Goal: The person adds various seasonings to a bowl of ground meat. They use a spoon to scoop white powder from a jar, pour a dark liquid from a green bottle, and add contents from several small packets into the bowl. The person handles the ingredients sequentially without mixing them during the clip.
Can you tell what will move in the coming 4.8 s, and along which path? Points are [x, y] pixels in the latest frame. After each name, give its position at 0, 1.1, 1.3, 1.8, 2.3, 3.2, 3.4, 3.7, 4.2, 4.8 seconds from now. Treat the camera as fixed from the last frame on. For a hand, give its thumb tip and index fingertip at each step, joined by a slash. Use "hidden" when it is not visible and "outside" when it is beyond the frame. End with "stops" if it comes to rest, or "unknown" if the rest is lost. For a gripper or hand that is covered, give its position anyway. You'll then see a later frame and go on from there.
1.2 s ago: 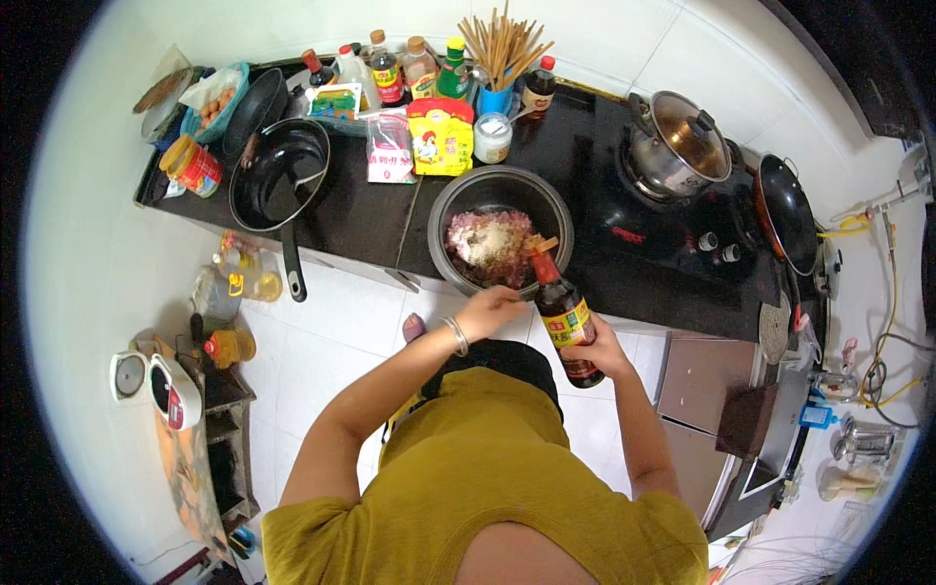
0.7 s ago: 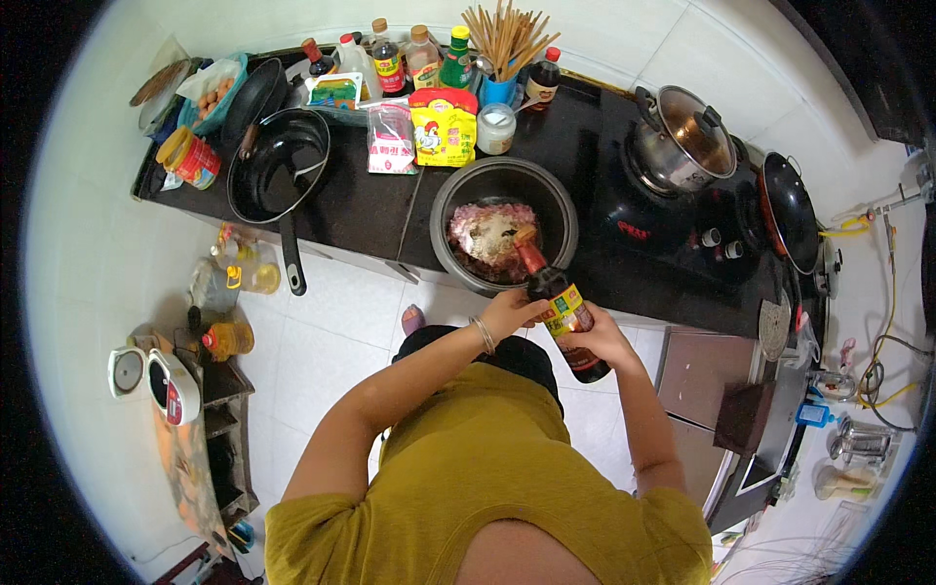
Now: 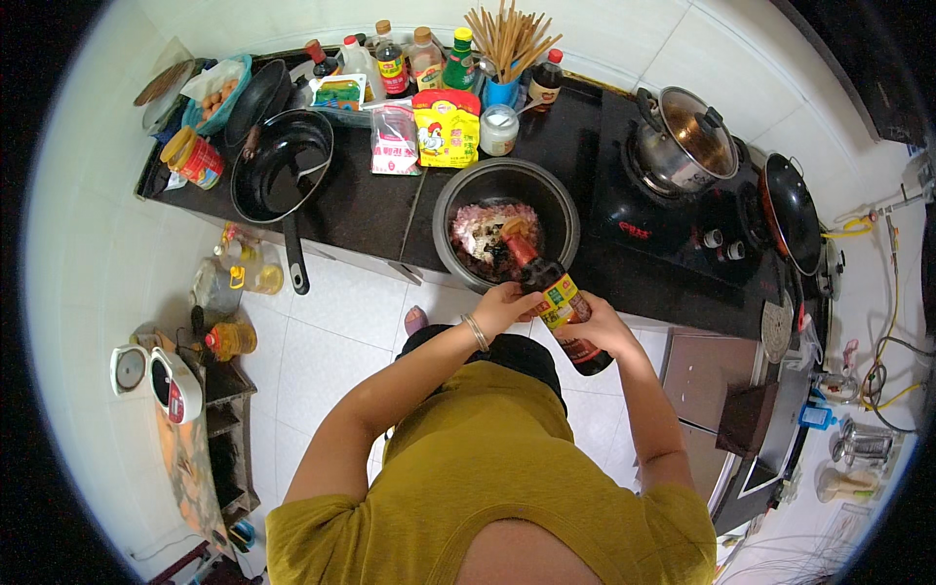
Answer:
dark soy sauce bottle with yellow label and red neck: [559, 303] [570, 305] [561, 306] [567, 306] [582, 290] [388, 157] [369, 138] [333, 76] outside [334, 20]
left hand: [540, 293]/[537, 294] [554, 295]/[550, 298] [543, 297]/[540, 296] [552, 300]/[544, 289] [561, 274]/[550, 249] [358, 83]/[379, 92] [344, 79]/[347, 91] [317, 40]/[329, 33] outside [343, 4]/[332, 6]
right hand: [558, 334]/[562, 309] [567, 337]/[571, 311] [559, 336]/[562, 311] [562, 338]/[565, 303] [564, 327]/[576, 278] [388, 210]/[415, 163] [367, 189]/[396, 146] [339, 129]/[373, 86] [347, 54]/[376, 21] [405, 120]/[414, 98]

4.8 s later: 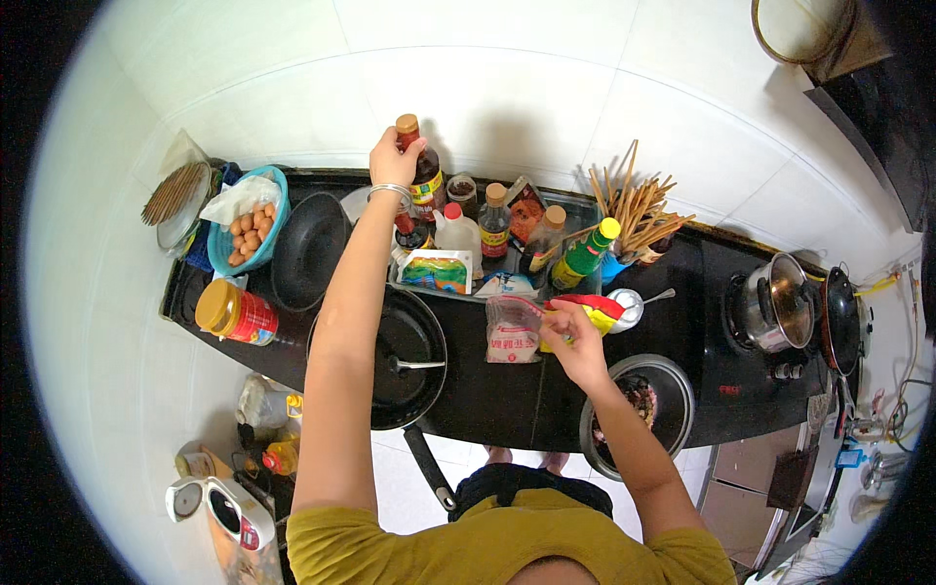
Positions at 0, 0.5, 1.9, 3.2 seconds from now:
dark soy sauce bottle with yellow label and red neck: [421, 173] [431, 193] [419, 193] [419, 193]
white spouted sauce pouch with green and blue print: [434, 271] [434, 271] [455, 278] [723, 431]
left hand: [424, 140]/[406, 138] [434, 181]/[416, 171] [419, 244]/[416, 226] [568, 414]/[563, 417]
right hand: [545, 333]/[553, 304] [544, 337]/[552, 314] [552, 373]/[557, 353] [739, 446]/[736, 441]

